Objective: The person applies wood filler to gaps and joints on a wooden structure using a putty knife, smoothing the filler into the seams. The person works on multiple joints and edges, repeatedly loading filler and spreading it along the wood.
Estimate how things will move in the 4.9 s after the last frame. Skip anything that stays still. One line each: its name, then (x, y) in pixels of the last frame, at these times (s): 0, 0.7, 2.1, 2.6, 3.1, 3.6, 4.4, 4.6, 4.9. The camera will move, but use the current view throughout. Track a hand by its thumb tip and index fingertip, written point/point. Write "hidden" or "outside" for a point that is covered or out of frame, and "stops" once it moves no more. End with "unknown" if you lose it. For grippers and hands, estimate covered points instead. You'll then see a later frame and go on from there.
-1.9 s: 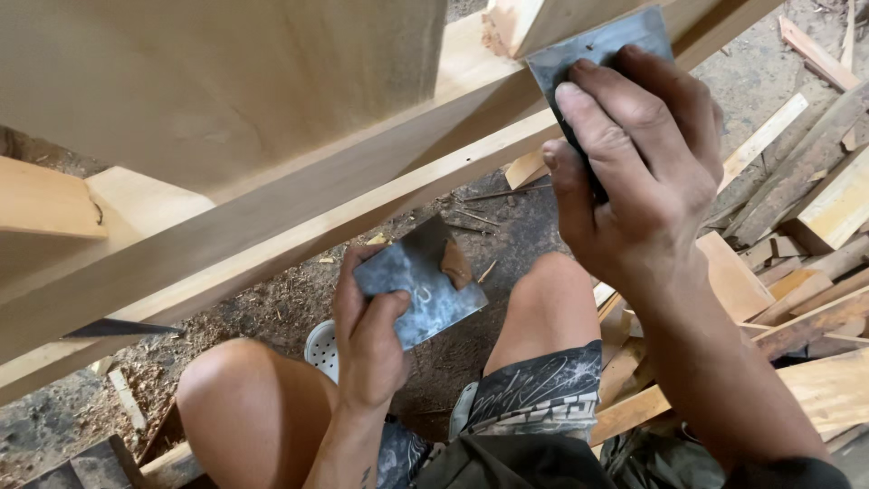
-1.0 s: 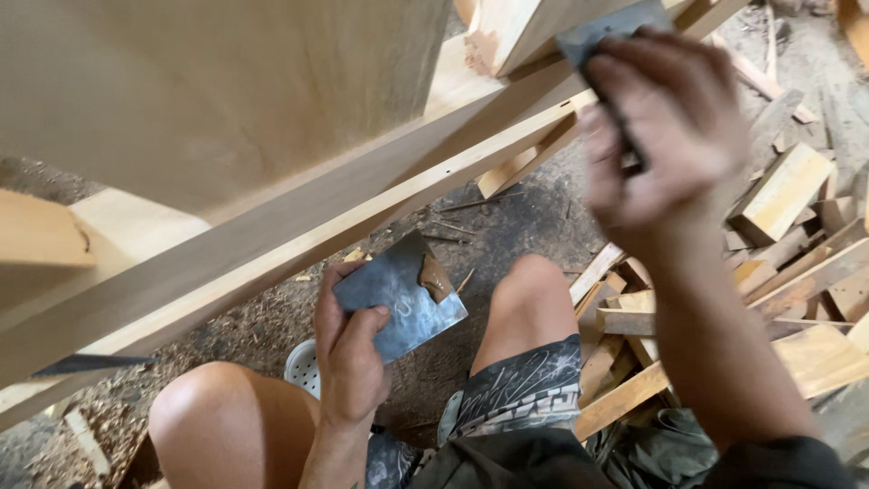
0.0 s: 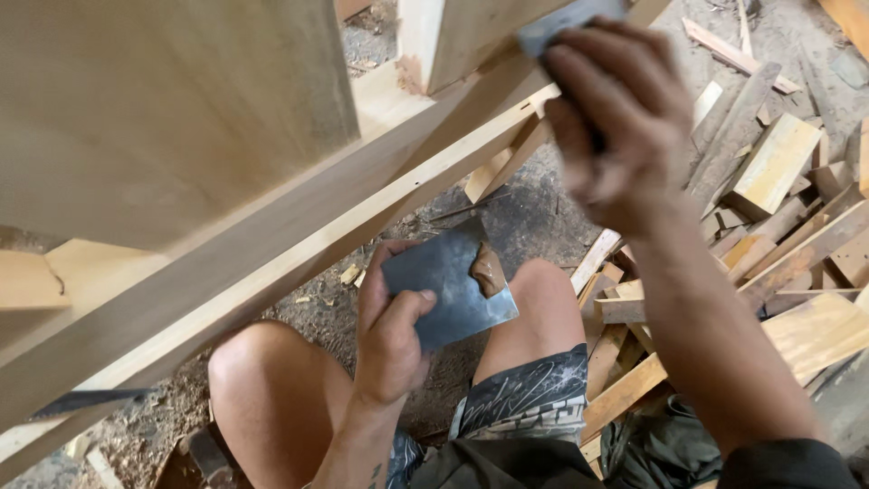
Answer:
square metal plate with a blob of brown filler: (449, 285) (463, 277) (475, 265) (445, 274) (449, 271) (425, 276) (420, 290) (419, 284) (378, 276)
flat rectangular metal putty scraper: (577, 54) (607, 94) (581, 40) (598, 38) (590, 77) (500, 104) (555, 101) (535, 136) (523, 281)
left hand: (426, 297)/(428, 254) (437, 288)/(434, 241) (447, 277)/(449, 232) (415, 283)/(416, 235) (419, 284)/(422, 236) (394, 290)/(393, 242) (391, 306)/(391, 260) (385, 301)/(385, 249) (347, 308)/(348, 254)
right hand: (552, 96)/(551, 56) (584, 105)/(570, 86) (579, 62)/(574, 35) (566, 60)/(581, 18) (583, 86)/(576, 78) (466, 137)/(465, 102) (543, 113)/(534, 90) (523, 163)/(518, 129) (511, 307)/(507, 277)

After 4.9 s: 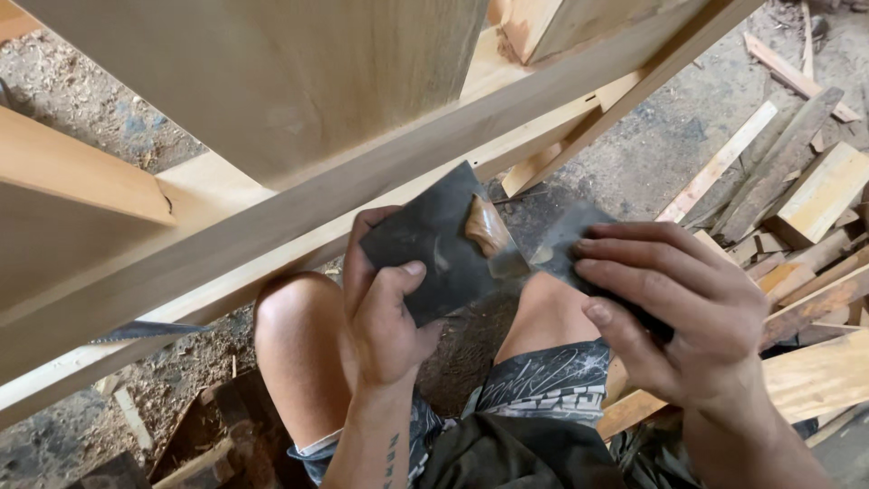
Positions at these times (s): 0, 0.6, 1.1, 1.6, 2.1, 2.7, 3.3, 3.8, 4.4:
square metal plate with a blob of brown filler: (443, 244) (453, 260) (450, 252) (444, 248) (447, 253) (437, 254) (437, 254) (440, 253) (460, 260)
flat rectangular metal putty scraper: (597, 261) (574, 266) (610, 127) (593, 84) (637, 57) (595, 48) (603, 54) (590, 50) (640, 45)
left hand: (410, 271)/(414, 220) (447, 301)/(428, 242) (437, 290)/(417, 240) (426, 285)/(412, 235) (431, 283)/(420, 240) (422, 283)/(413, 240) (422, 285)/(414, 244) (423, 282)/(413, 240) (441, 284)/(439, 246)
right hand: (582, 286)/(581, 256) (551, 299)/(558, 274) (570, 164)/(596, 123) (570, 119)/(569, 102) (610, 90)/(629, 61) (578, 68)/(590, 56) (587, 76)/(602, 77) (604, 81)/(609, 67) (631, 84)/(640, 76)

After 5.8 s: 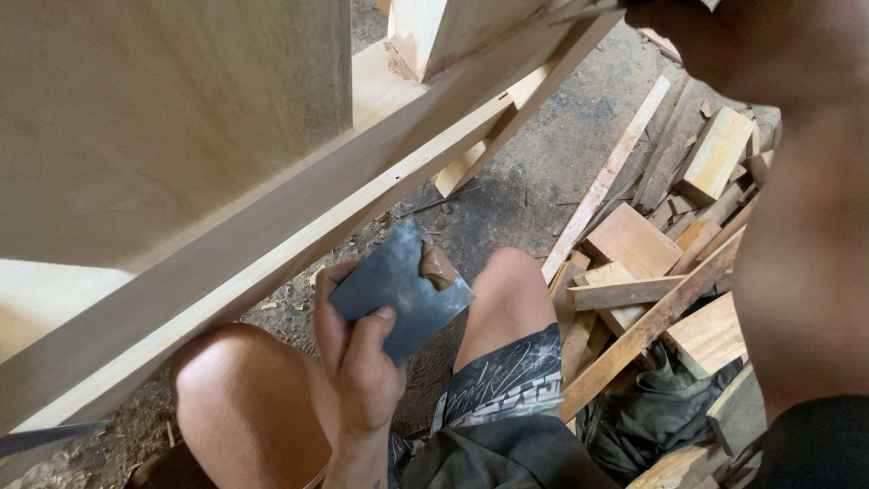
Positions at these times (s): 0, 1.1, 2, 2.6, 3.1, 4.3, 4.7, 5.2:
square metal plate with a blob of brown filler: (401, 291) (429, 282) (440, 275) (464, 306) (459, 304) (410, 288) (423, 282) (422, 281)
flat rectangular metal putty scraper: (604, 8) (540, 280) (577, 350) (598, 332) (595, 351) (582, 57) (601, 46) (656, 34)
left hand: (383, 313)/(369, 267) (399, 304)/(395, 255) (411, 297)/(401, 248) (435, 309)/(445, 264) (433, 305)/(440, 263) (381, 289)/(387, 258) (396, 285)/(402, 256) (399, 282)/(403, 257)
right hand: (631, 30)/(637, 22) (550, 278)/(563, 259) (585, 364)/(608, 332) (599, 330)/(601, 283) (598, 353)/(594, 300) (575, 75)/(572, 41) (618, 81)/(580, 54) (671, 34)/outside

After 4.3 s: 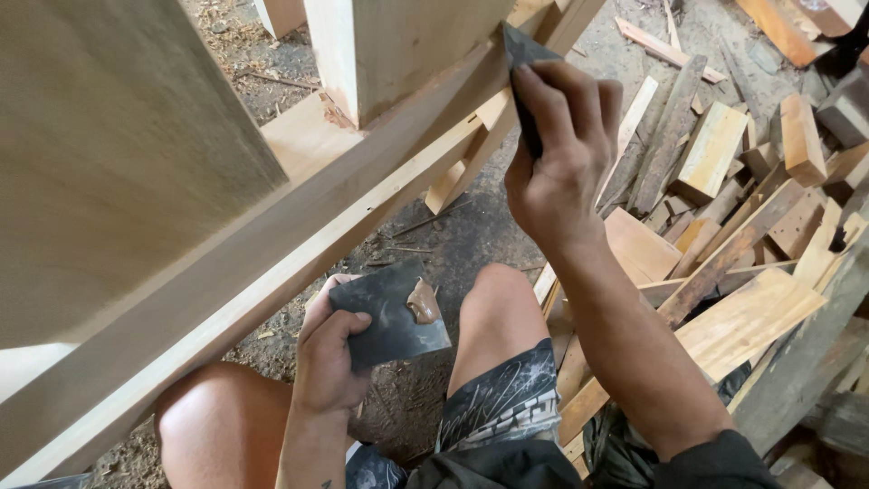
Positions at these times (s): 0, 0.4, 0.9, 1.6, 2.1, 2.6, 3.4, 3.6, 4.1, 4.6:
square metal plate with a blob of brown filler: (390, 316) (402, 310) (400, 309) (398, 312) (393, 312) (395, 312) (390, 312) (378, 313) (372, 316) (383, 348)
flat rectangular metal putty scraper: (532, 84) (551, 72) (599, 58) (565, 23) (583, 37) (574, 22) (525, 46) (531, 78) (511, 288) (479, 329)
left hand: (360, 319)/(365, 288) (374, 315)/(379, 285) (377, 312)/(380, 287) (376, 316)/(377, 291) (373, 317)/(370, 293) (375, 317)/(372, 293) (367, 315)/(369, 292) (356, 318)/(353, 296) (342, 332)/(337, 294) (349, 370)/(343, 328)
right hand: (528, 101)/(520, 70) (573, 103)/(531, 81) (614, 58)/(628, 16) (584, 42)/(595, 28) (605, 38)/(604, 19) (620, 18)/outside (576, 76)/(559, 44) (563, 97)/(558, 65) (514, 293)/(538, 282) (500, 347)/(481, 348)

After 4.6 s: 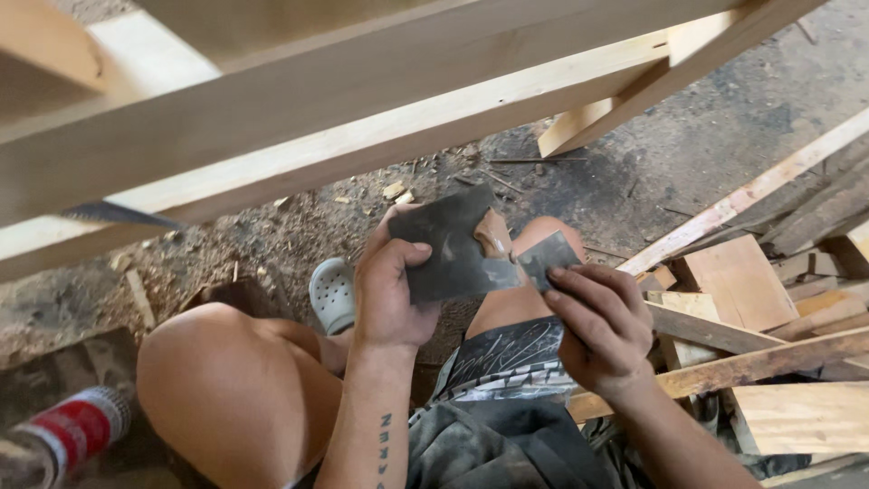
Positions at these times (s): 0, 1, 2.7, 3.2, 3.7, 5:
square metal plate with a blob of brown filler: (454, 244) (458, 218) (470, 141) (473, 146) (468, 145) (460, 133)
flat rectangular metal putty scraper: (557, 269) (555, 262) (616, 76) hidden hidden (631, 79)
left hand: (416, 248)/(426, 209) (439, 224)/(441, 191) (440, 158)/(462, 114) (447, 158)/(467, 116) (440, 157)/(458, 110) (442, 144)/(455, 118)
right hand: (569, 296)/(551, 287) (581, 294)/(550, 264) (640, 83)/(636, 66) unknown

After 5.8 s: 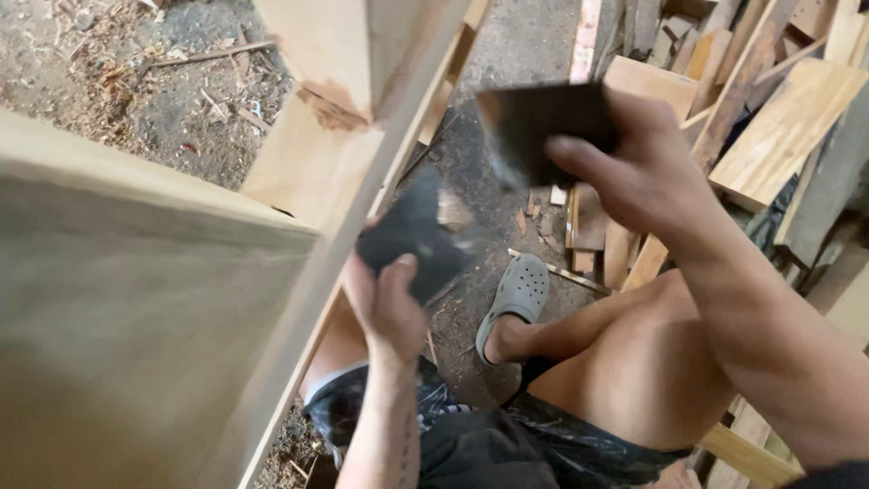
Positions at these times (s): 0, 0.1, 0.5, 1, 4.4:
square metal plate with a blob of brown filler: (418, 239) (455, 230) (488, 210) (434, 228) (463, 223)
flat rectangular metal putty scraper: (546, 133) (588, 173) (577, 237) (561, 78) hidden
left hand: (403, 260)/(383, 220) (430, 258)/(411, 215) (458, 231)/(445, 191) (414, 248)/(405, 220) (463, 239)/(440, 219)
right hand: (557, 150)/(551, 118) (593, 191)/(584, 156) (588, 266)/(574, 218) (575, 87)/(584, 70) unknown

